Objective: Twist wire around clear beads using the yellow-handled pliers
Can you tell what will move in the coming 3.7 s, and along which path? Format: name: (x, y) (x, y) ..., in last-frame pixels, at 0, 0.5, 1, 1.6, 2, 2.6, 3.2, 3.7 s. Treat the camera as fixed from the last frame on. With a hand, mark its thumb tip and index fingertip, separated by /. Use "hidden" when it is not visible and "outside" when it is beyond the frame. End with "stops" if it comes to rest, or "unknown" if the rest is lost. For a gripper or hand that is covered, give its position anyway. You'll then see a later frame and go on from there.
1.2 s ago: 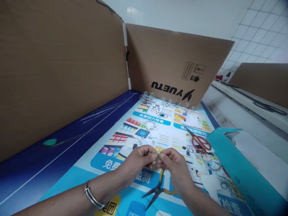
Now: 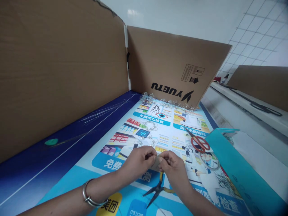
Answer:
clear bead on thin wire: (158, 157) (158, 157) (159, 157) (160, 158) (160, 160) (162, 164) hidden hidden
left hand: (154, 157)/(156, 161) (152, 158)/(156, 161) (155, 156)/(157, 159) (157, 158)/(159, 160) (152, 163)/(154, 165) (157, 166)/(159, 168) outside/(116, 214) (114, 214)/(118, 208)
right hand: (160, 157)/(159, 159) (162, 158)/(158, 160) (161, 156)/(160, 156) (163, 156)/(161, 155) (174, 164)/(170, 163) (182, 210)/outside outside outside

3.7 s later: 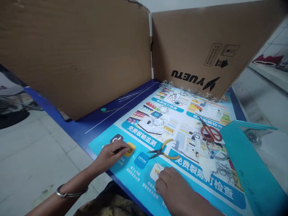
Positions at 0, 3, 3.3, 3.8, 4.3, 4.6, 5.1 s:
yellow-handled pliers: (161, 152) (161, 152) (161, 152) (155, 156) (169, 154) (169, 155) (169, 152)
left hand: (127, 149)/(130, 149) (137, 151)/(137, 154) (131, 143)/(132, 144) (139, 154)/(144, 149) (129, 140)/(133, 142) (130, 143)/(135, 142) (128, 144)/(132, 146)
right hand: (162, 188)/(159, 190) (231, 158)/(241, 165) (166, 153)/(163, 144) (160, 154)/(155, 152) (170, 152)/(167, 149) (167, 149)/(165, 141) (154, 147)/(153, 147)

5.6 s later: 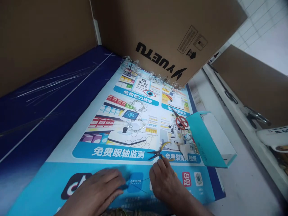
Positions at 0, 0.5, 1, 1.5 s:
left hand: (121, 188)/(125, 185) (123, 198)/(127, 191) unknown
right hand: (155, 175)/(153, 174) (159, 175)/(156, 176) (240, 167)/(239, 168) (207, 165)/(203, 163)

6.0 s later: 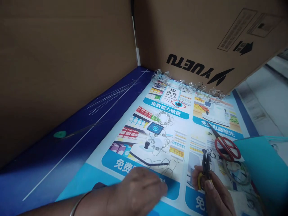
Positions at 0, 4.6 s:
left hand: (161, 191)/(167, 190) (158, 171)/(161, 178)

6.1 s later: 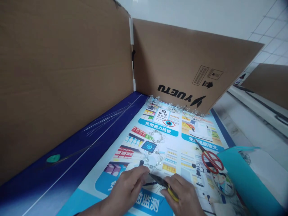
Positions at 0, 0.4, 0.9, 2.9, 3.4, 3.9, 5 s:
yellow-handled pliers: (164, 183) (165, 184) (163, 185) hidden (174, 174) (172, 159) (172, 162)
clear bead on thin wire: (149, 174) (151, 174) (148, 172) (150, 182) (149, 167) hidden hidden
left hand: (142, 177)/(150, 173) (148, 174)/(151, 176) (145, 173)/(146, 179) (153, 185)/(150, 187) (146, 164)/(146, 167) (145, 146)/(148, 148) (147, 170)/(154, 170)

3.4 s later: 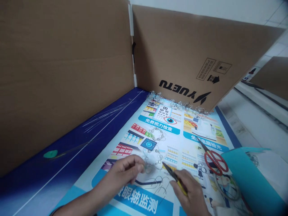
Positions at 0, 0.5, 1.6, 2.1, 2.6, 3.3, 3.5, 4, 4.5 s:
yellow-handled pliers: (174, 176) (173, 159) (173, 162) (174, 162) (173, 163) (169, 163) (166, 162) (162, 159) (163, 160)
wire ring of clear beads: (153, 158) (153, 158) (153, 161) (152, 161) (148, 163) (148, 169) (148, 169) (147, 165) (145, 167)
left hand: (143, 165)/(143, 167) (144, 144)/(147, 147) (145, 171)/(153, 170) (145, 175)/(154, 169) (145, 156)/(151, 153) (146, 157)/(148, 155) (146, 157)/(148, 155) (143, 155)/(143, 155) (144, 156)/(144, 157)
right hand: (173, 183)/(173, 173) (171, 164)/(173, 158) (172, 166)/(173, 160) (173, 166)/(174, 160) (173, 168)/(173, 161) (169, 168)/(169, 160) (166, 165)/(167, 159) (162, 162)/(163, 156) (163, 164)/(163, 158)

